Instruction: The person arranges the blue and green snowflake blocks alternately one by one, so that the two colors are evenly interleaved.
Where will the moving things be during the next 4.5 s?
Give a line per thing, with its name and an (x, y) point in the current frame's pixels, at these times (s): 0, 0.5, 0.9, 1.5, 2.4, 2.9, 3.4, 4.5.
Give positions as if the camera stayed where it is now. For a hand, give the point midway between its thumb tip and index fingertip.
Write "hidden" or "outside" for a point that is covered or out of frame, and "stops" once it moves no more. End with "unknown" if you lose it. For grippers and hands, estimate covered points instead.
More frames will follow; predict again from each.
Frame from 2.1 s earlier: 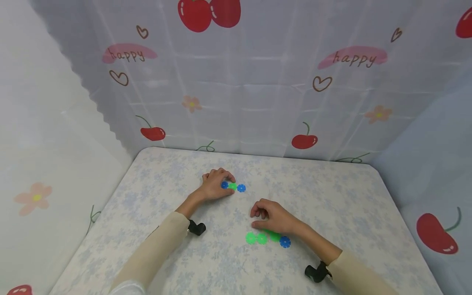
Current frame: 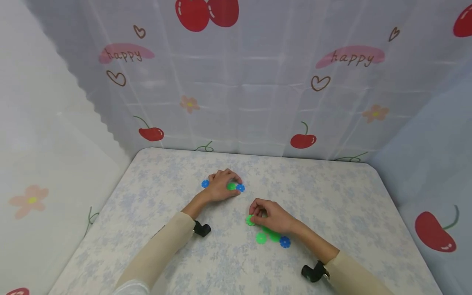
green snowflake block: (251, 220) (251, 212) (250, 207) (250, 199) (250, 191) stops
right hand: (252, 217) (252, 209) (252, 204) (253, 196) (252, 188) (250, 190) (249, 189) (263, 203)

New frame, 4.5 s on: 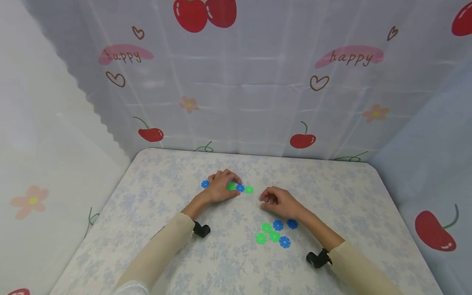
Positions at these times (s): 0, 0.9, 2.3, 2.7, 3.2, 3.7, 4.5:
blue snowflake block: (278, 225) (278, 224) (274, 211) (270, 206) (268, 200) (263, 194) (258, 191)
left hand: (242, 188) (247, 188) (253, 190) stops
right hand: (263, 203) (280, 225) (278, 209) (275, 203) (272, 198) (267, 192) (262, 189)

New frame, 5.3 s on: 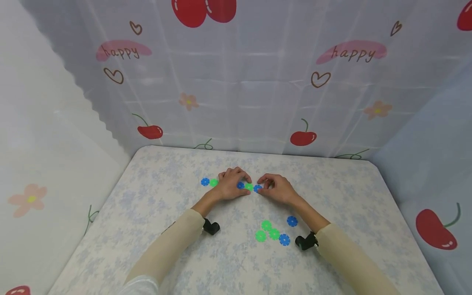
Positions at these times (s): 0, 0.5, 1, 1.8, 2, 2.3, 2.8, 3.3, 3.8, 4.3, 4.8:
green snowflake block: (266, 225) (266, 225) (266, 225) (268, 223) (268, 217) (269, 214) (269, 209) (268, 199) (268, 192) stops
right hand: (260, 188) (267, 202) (267, 223) (270, 218) (271, 214) (271, 212) (271, 206) (271, 195) (271, 188) stops

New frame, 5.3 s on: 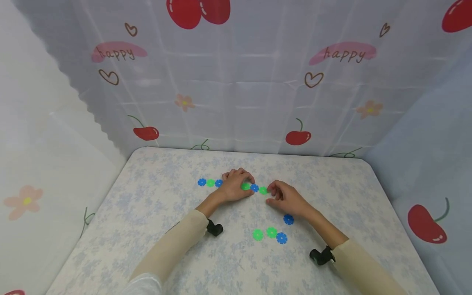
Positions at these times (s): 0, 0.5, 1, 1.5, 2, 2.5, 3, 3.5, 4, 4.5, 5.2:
blue snowflake block: (288, 219) (288, 218) (288, 217) (287, 213) (283, 203) (278, 193) (274, 190) stops
left hand: (256, 188) (257, 188) (265, 190) (265, 190) (265, 190) (265, 189) (265, 189) (265, 189) (264, 189) (266, 189) (276, 191)
right hand: (269, 196) (286, 216) (289, 218) (288, 213) (285, 203) (280, 194) (276, 191) (275, 191) (277, 201) (264, 229) (262, 228)

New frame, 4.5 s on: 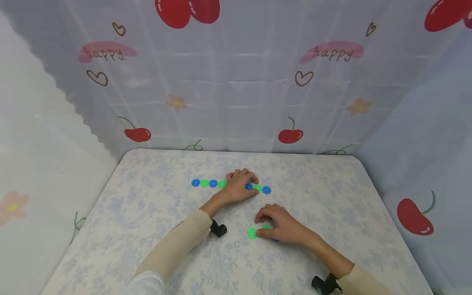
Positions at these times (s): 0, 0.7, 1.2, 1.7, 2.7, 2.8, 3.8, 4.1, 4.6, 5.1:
green snowflake block: (252, 234) (253, 228) (265, 213) (272, 201) (275, 190) stops
blue snowflake block: (276, 236) (276, 236) (276, 236) (276, 236) (276, 236) (276, 236) (275, 235) (277, 235) (281, 222) (284, 209)
left hand: (260, 187) (269, 190) (269, 189) (269, 190) (269, 189) (269, 189) (271, 189) (276, 190) stops
right hand: (258, 228) (256, 227) (266, 211) (275, 198) (278, 189) (278, 189) (277, 235) (280, 234) (285, 220) (288, 206)

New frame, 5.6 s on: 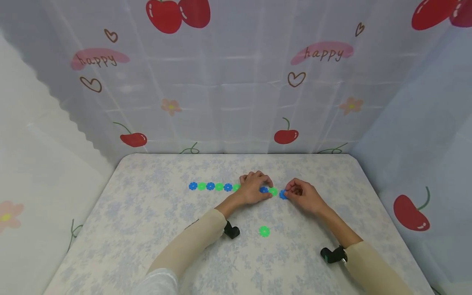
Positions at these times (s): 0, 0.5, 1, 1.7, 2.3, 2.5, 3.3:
green snowflake block: (265, 231) (265, 231) (265, 231) (264, 231) (274, 217) (277, 213) (291, 193)
right hand: (288, 192) (285, 190) (285, 190) (264, 231) (275, 215) (280, 211) (294, 192)

